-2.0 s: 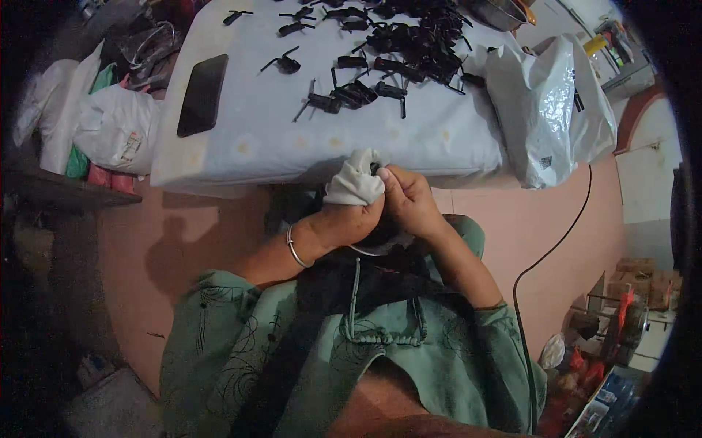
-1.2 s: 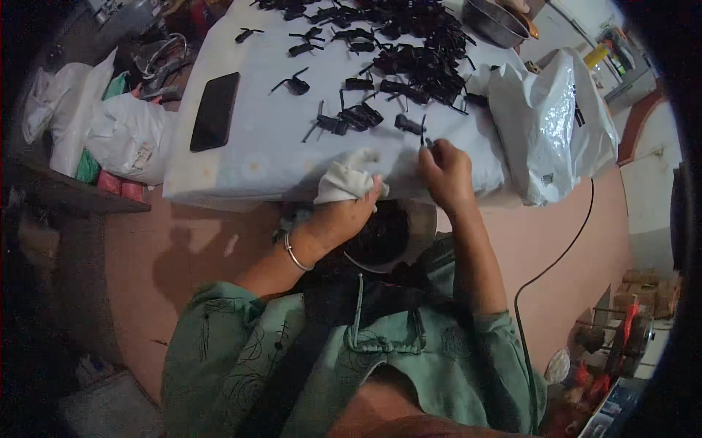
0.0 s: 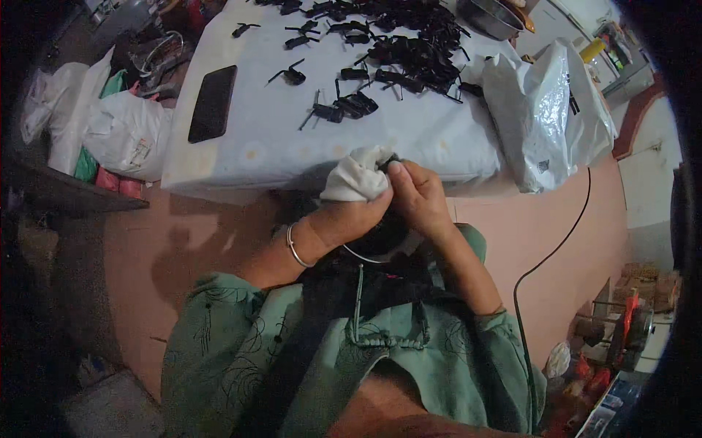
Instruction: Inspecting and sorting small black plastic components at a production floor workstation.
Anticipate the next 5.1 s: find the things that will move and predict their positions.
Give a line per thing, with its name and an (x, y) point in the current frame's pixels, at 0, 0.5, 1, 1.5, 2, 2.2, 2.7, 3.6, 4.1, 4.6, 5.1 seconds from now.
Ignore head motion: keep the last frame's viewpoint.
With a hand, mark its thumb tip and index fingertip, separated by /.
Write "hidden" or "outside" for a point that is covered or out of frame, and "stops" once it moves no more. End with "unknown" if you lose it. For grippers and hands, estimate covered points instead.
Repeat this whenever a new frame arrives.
black plastic component: (389, 164) (379, 165) (385, 169) (373, 169) hidden hidden hidden hidden hidden hidden hidden
black plastic component: (365, 102) (365, 102) (365, 102) (365, 102) (369, 105) (409, 121) (463, 122) (395, 176) stops
black plastic component: (350, 107) (350, 107) (350, 107) (350, 107) (349, 107) (386, 116) (440, 120) (413, 130) stops
left hand: (388, 183)/(388, 172) (378, 173)/(379, 147) (387, 184)/(387, 170) (383, 181)/(381, 174) (386, 197)/(391, 186) (364, 171)/(367, 167) (379, 163)/(381, 150) (386, 193)/(391, 171) (389, 191)/(389, 174) (386, 184)/(385, 176) (387, 192)/(390, 177)
right hand: (392, 167)/(388, 181) (396, 183)/(397, 173) (386, 177)/(390, 186) (377, 174)/(378, 187) (374, 118)/(385, 108) (407, 130)/(420, 126) (459, 122)/(472, 122) (413, 183)/(418, 167) (397, 181)/(401, 190) (395, 180)/(388, 186) (395, 187)/(396, 191)

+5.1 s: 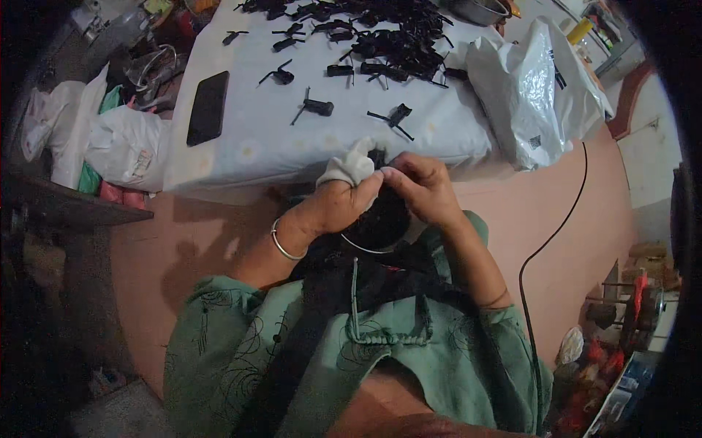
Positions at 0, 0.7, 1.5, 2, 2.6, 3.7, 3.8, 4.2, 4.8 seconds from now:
black plastic component: (398, 115) (398, 115) (385, 154) (384, 161) (376, 160) hidden hidden hidden hidden
black plastic component: (318, 107) (318, 107) (318, 107) (318, 107) (318, 107) (331, 106) (330, 106) (343, 108) (386, 172)
left hand: (378, 177)/(380, 163) (383, 180)/(384, 170) (381, 172)/(387, 155) (381, 171)/(382, 159) (376, 169)/(376, 154) (330, 117)/(331, 106) (324, 111)/(325, 103) (336, 114)/(335, 108) (376, 163)/(385, 163)
right hand: (385, 171)/(387, 176) (379, 173)/(378, 183) (392, 162)/(402, 166) (384, 164)/(388, 177) (395, 176)/(399, 172) (402, 167)/(412, 183) (399, 169)/(410, 183) (391, 153)/(393, 156) (404, 162)/(395, 149)

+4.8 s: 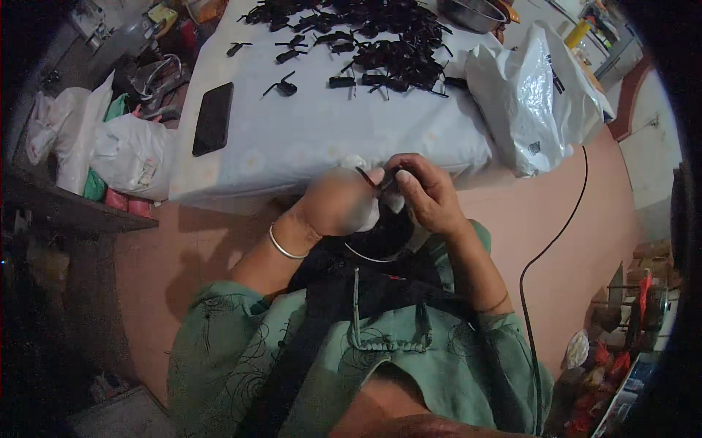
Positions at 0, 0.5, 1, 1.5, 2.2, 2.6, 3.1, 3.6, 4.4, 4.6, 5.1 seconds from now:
black plastic component: (385, 181) (381, 176) (386, 174) (388, 180) (387, 182) (378, 177) (373, 180) (368, 179) (368, 194) (371, 193) (374, 202)
left hand: (375, 172)/(385, 172) (385, 187)/(388, 167) (387, 186)/(390, 175) (386, 191)/(385, 176) (382, 195)/(384, 187) (373, 191)/(376, 176) (369, 189)/(369, 180) (367, 187)/(367, 177) (366, 202)/(367, 194) (362, 202)/(366, 193) (363, 217)/(367, 205)
right hand: (403, 170)/(393, 158) (395, 168)/(402, 171) (391, 179)/(388, 193) (397, 184)/(402, 198) (388, 186)/(388, 197) (380, 177)/(372, 191) (376, 184)/(370, 198) (374, 184)/(365, 198) (366, 190)/(355, 200) (381, 195)/(376, 208) (371, 213)/(372, 213)

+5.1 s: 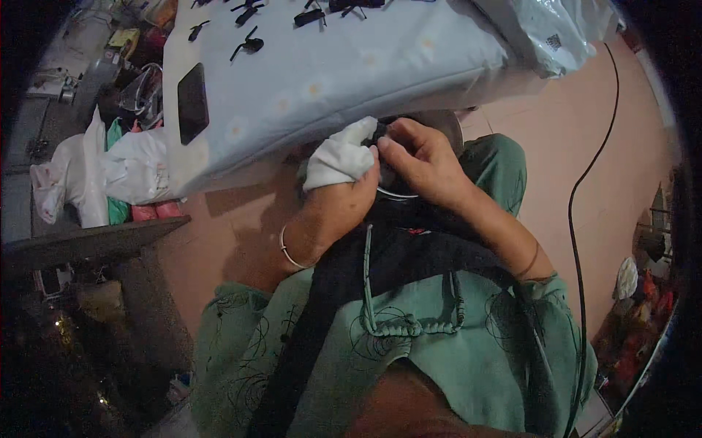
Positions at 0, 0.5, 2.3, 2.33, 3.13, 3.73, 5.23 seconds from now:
black plastic component: (378, 132) (383, 136) (392, 148) (393, 148) (422, 302) (374, 406) (351, 437)
left hand: (373, 152)/(374, 137) (382, 157)/(379, 137) (383, 171)/(385, 145) (383, 171)/(385, 144) (432, 283)/(461, 243) (417, 318)/(421, 295) (406, 234)/(406, 196)
right hand: (382, 146)/(384, 146) (385, 143)/(390, 152) (393, 150)/(392, 162) (394, 151)/(392, 163) (468, 324)/(454, 319) (459, 427)/(433, 426) outside

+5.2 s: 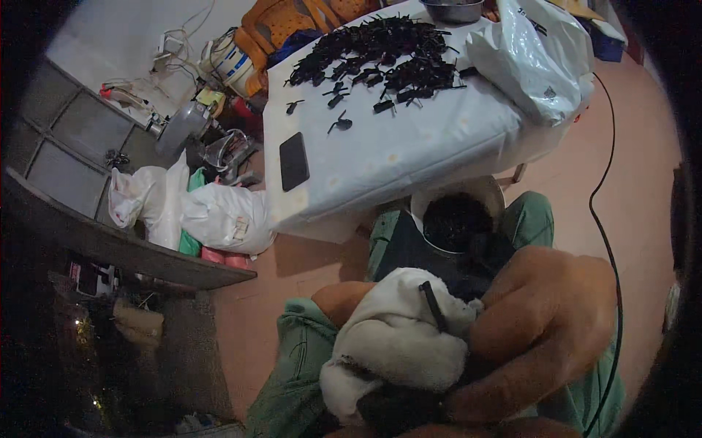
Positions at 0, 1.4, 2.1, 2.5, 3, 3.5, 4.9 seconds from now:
black plastic component: (401, 408) (401, 403) (432, 186) (438, 195) (434, 194) (432, 190) (423, 164)
left hand: (454, 259)/(454, 232) (447, 270)/(442, 239) (437, 211)/(419, 173) (435, 208)/(433, 187) (432, 203)/(428, 182) (433, 199)/(427, 179) (424, 171)/(422, 161)
right hand: (489, 405)/(458, 405) (475, 392)/(453, 395) (446, 204)/(457, 201) (445, 195)/(459, 206) (440, 198)/(447, 212) (434, 189)/(435, 204) (426, 166)/(434, 181)

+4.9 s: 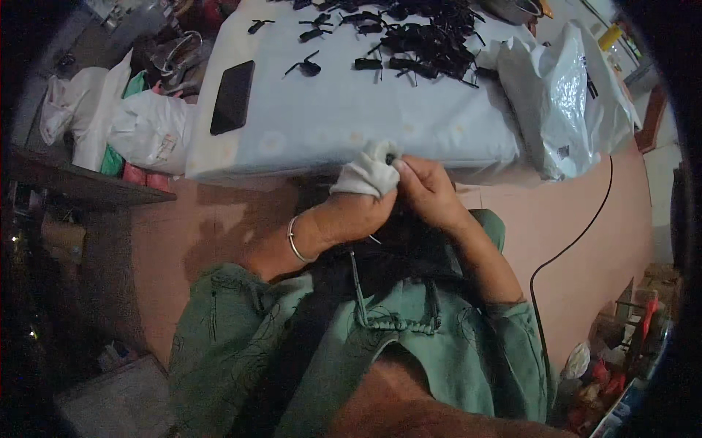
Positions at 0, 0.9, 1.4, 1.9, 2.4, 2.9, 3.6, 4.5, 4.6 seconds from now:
black plastic component: (309, 68) (402, 107) (414, 144) (426, 149) (410, 134) (426, 158) (423, 158) hidden hidden
black plastic component: (367, 64) (367, 64) (367, 64) (367, 64) (367, 64) (367, 64) (367, 64) (427, 157) (427, 157)
left hand: (391, 170)/(393, 157) (397, 121)/(384, 123) (406, 146)/(410, 118) (419, 165)/(423, 145) (413, 145)/(410, 128) (416, 170)/(422, 170) (417, 165)/(416, 153) (413, 164)/(418, 153) (410, 160)/(414, 152)
right hand: (394, 162)/(396, 179) (397, 153)/(405, 142) (411, 158)/(417, 146) (424, 153)/(426, 167) (432, 152)/(425, 152) (435, 151)/(438, 154) (427, 162)/(428, 172) (448, 155)/(442, 152) (444, 162)/(440, 157)

